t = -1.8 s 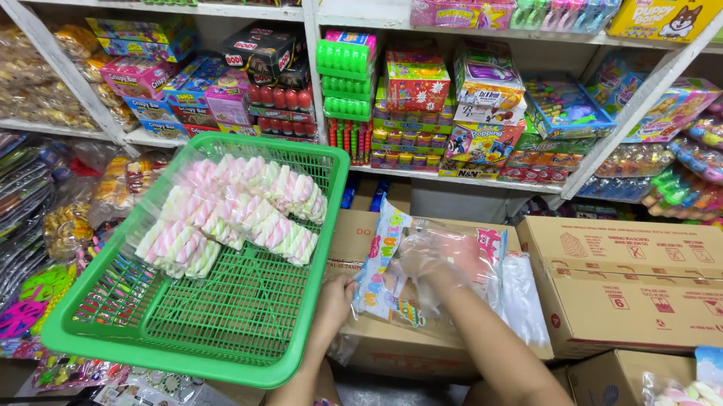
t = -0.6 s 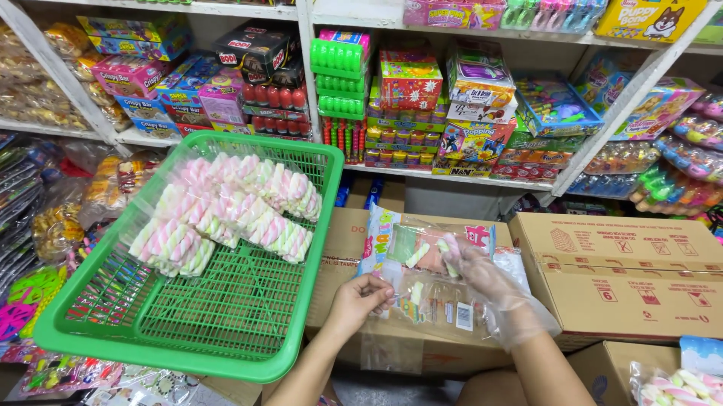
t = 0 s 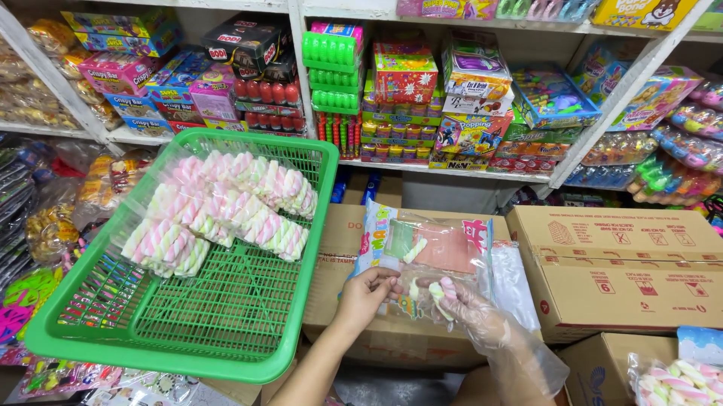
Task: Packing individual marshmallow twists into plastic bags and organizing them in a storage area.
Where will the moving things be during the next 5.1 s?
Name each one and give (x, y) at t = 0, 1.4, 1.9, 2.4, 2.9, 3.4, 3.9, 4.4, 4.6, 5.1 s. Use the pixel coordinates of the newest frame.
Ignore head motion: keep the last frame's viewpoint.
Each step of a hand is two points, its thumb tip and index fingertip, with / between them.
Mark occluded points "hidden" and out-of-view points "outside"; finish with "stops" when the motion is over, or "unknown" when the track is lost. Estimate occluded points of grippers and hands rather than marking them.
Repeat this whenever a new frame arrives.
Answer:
small clear plastic bag: (407, 310) (410, 306) (408, 307) (406, 302) (404, 301) (400, 300) (388, 301) (394, 301) stops
pale green marshmallow twist: (437, 295) (426, 286) (422, 297) (408, 279) (408, 281) (407, 279) (387, 273) (390, 271) stops
pink marshmallow twist: (448, 289) (440, 275) (416, 278) (418, 238) (413, 256) (411, 258) hidden hidden hidden hidden
left hand: (393, 281)/(398, 276) (409, 296)/(394, 287) (415, 296)/(407, 284) (405, 277)/(403, 272) (406, 275)/(404, 274) (405, 272)/(402, 270) (373, 260)/(382, 262) (371, 255)/(382, 256) (378, 254)/(391, 251) (376, 260)/(396, 257)
right hand: (441, 296)/(421, 284) (440, 284)/(429, 276) (424, 287)/(427, 285) (413, 250)/(414, 252) (412, 269)/(416, 263) (414, 268)/(400, 256) (392, 273)/(393, 252) (391, 289)/(399, 264) (403, 284)/(406, 268) (407, 279)/(408, 266)

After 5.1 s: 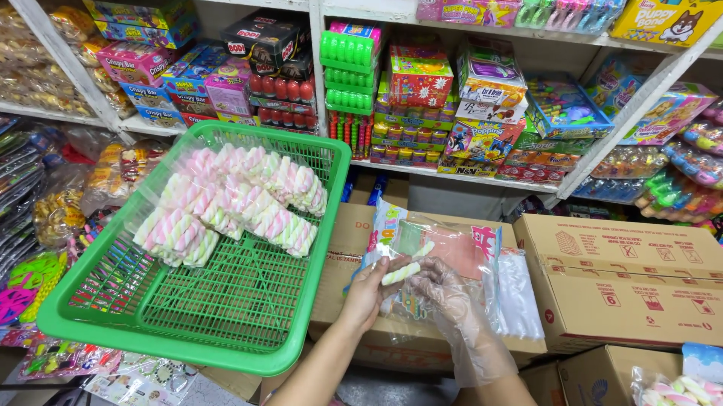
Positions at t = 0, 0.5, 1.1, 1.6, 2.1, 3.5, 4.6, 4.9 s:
small clear plastic bag: (402, 298) (375, 303) (395, 325) (400, 327) (393, 327) (402, 324) (406, 328) (409, 326)
pale green marshmallow twist: (401, 273) (370, 284) (399, 303) (407, 304) (400, 311) (405, 310) (410, 312) (413, 312)
pink marshmallow twist: hidden hidden hidden (395, 270) (396, 269) (407, 289) stops
pale green marshmallow twist: (421, 289) (421, 289) (435, 238) (406, 280) (400, 301) (406, 300) (411, 301) (412, 302)
pale yellow-green marshmallow twist: (424, 250) (424, 250) (424, 250) (424, 250) (424, 250) (424, 250) (418, 279) (418, 286)
left hand: (385, 258)/(404, 257) (377, 297)/(377, 277) (404, 316)/(404, 295) (410, 319)/(411, 298) (401, 325)/(402, 296) (407, 315)/(407, 290) (413, 318)/(414, 292) (415, 318)/(417, 288)
right hand: (415, 279)/(416, 265) (442, 244)/(432, 241) (430, 255)/(431, 251) (421, 284)/(420, 273) (406, 254)/(407, 248) (455, 243)/(430, 245) (420, 269)/(413, 263) (421, 280)/(417, 272)

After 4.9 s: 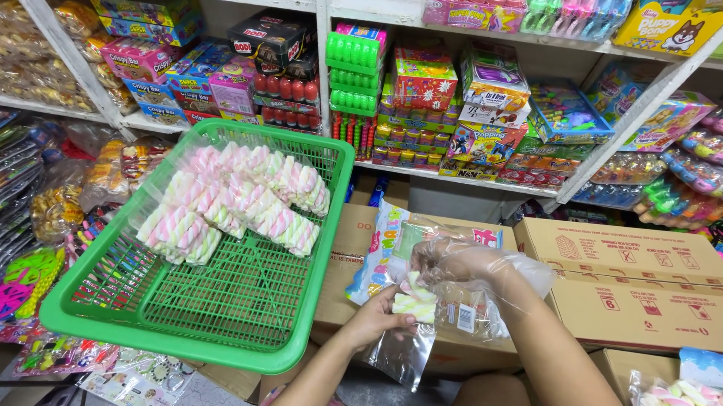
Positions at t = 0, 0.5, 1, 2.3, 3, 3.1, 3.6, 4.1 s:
nearly empty printed marshmallow bag: (432, 271) (432, 271) (432, 271) (455, 302) (463, 217) (382, 213) hidden hidden
small clear plastic bag: (409, 327) (407, 324) (407, 321) (386, 352) (384, 361) (378, 361) (376, 350) (384, 351)
pale green marshmallow twist: (413, 314) (412, 312) (413, 310) (384, 352) (383, 366) (377, 364) (375, 355) (384, 358)
pink marshmallow twist: (408, 288) (417, 289) (417, 288) (387, 330) (388, 342) (382, 341) (378, 333) (387, 337)
pale green marshmallow twist: (412, 303) (411, 303) (413, 301) (385, 342) (384, 355) (378, 353) (376, 344) (384, 348)
pale yellow-green marshmallow twist: (419, 288) (406, 293) (410, 294) hidden hidden hidden hidden hidden
left hand: (415, 320)/(417, 290) (413, 312)/(415, 293) (413, 321)/(415, 285) (387, 364)/(390, 326) (385, 379)/(390, 338) (379, 375)/(383, 336) (379, 364)/(380, 329) (385, 367)/(386, 335)
right hand: (422, 282)/(418, 274) (428, 277)/(413, 282) (440, 264)/(426, 260) (537, 314)/(520, 304) (527, 309)/(524, 241) (459, 243)/(458, 224) unknown

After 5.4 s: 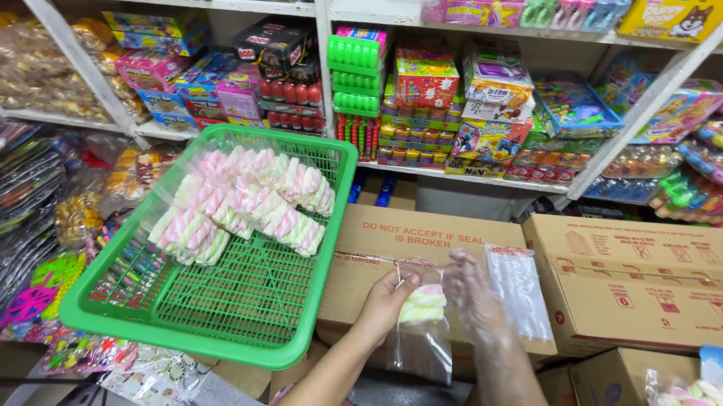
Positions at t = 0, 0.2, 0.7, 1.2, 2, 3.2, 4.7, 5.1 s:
small clear plastic bag: (421, 318) (369, 325) (255, 276) (296, 247) (296, 247) (296, 247) (296, 247) (203, 263)
full printed marshmallow bag: (689, 392) hidden hidden hidden outside (648, 333) (400, 257) (400, 257)
pale green marshmallow twist: (420, 315) (368, 323) (254, 277) hidden hidden hidden hidden hidden
pink marshmallow twist: (427, 290) (374, 287) hidden hidden hidden hidden hidden hidden
pale green marshmallow twist: (424, 302) (371, 306) (259, 268) hidden hidden hidden hidden hidden
left hand: (416, 279)/(417, 284) (356, 272)/(359, 271) (268, 255)/(269, 258) (297, 240)/(280, 217) outside (533, 306)/(540, 301) (223, 281)/(214, 278) (240, 285)/(231, 271)
right hand: (462, 263)/(453, 256) (489, 279)/(477, 272) (497, 321)/(484, 315) (568, 358)/(556, 331) outside outside (250, 198)/(246, 191) (256, 257)/(268, 251)

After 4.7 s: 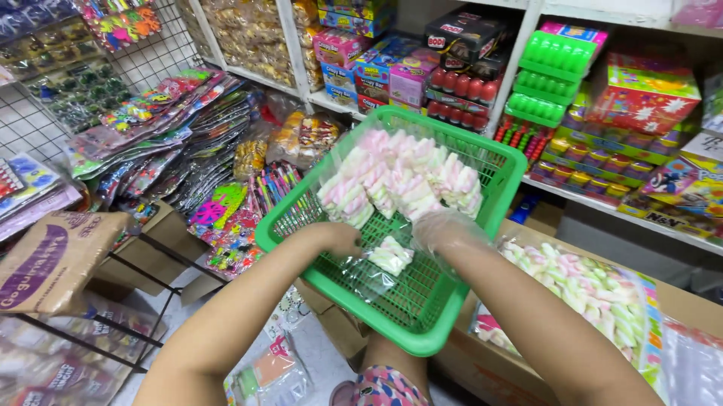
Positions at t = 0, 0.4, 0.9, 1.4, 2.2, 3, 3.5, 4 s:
small clear plastic bag: (384, 262) (385, 254) (409, 233) (581, 372) (555, 363) (552, 391) (549, 388) (558, 394)
left hand: (365, 259)/(355, 252) (371, 264)/(364, 249) (403, 247)/(401, 219) (567, 383)/(567, 336) (553, 375)/(557, 337) (543, 398)/(554, 363) (540, 391)/(554, 361) (541, 395)/(563, 372)
right hand: (399, 187)/(397, 179) (395, 245)/(405, 243) (435, 192)/(435, 197) (613, 385)/(619, 320) (576, 381)/(587, 364) (587, 395)/(564, 366) (577, 384)/(568, 384) (593, 395)/(578, 381)

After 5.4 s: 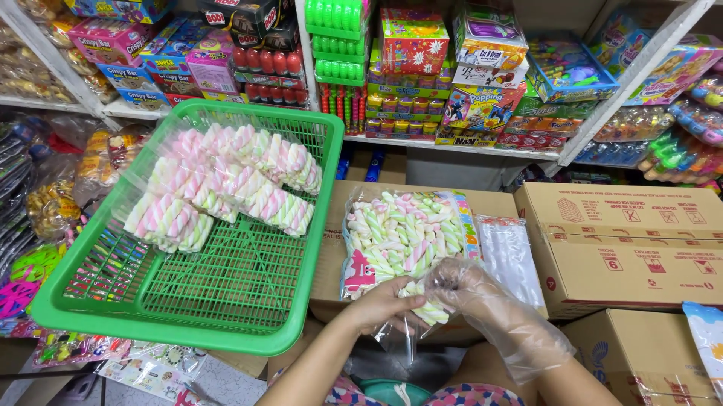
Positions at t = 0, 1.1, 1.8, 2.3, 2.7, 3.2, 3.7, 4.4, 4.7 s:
small clear plastic bag: (420, 309) (421, 304) (424, 303) (391, 312) (369, 304) (390, 288) (387, 286) (402, 284) (402, 282)
left hand: (424, 298)/(428, 291) (409, 311)/(420, 305) (414, 310)/(417, 290) (386, 331)/(392, 297) (369, 323)/(368, 288) (389, 300)/(390, 261) (387, 300)/(388, 262) (400, 299)/(396, 258) (399, 296)/(392, 256)
right hand: (427, 292)/(425, 291) (447, 299)/(440, 289) (441, 286)/(450, 291) (440, 244)/(433, 238) (439, 252)/(418, 253) (430, 227)/(443, 229) (419, 223)/(427, 216) (413, 265)/(404, 245) (415, 248)/(406, 238)

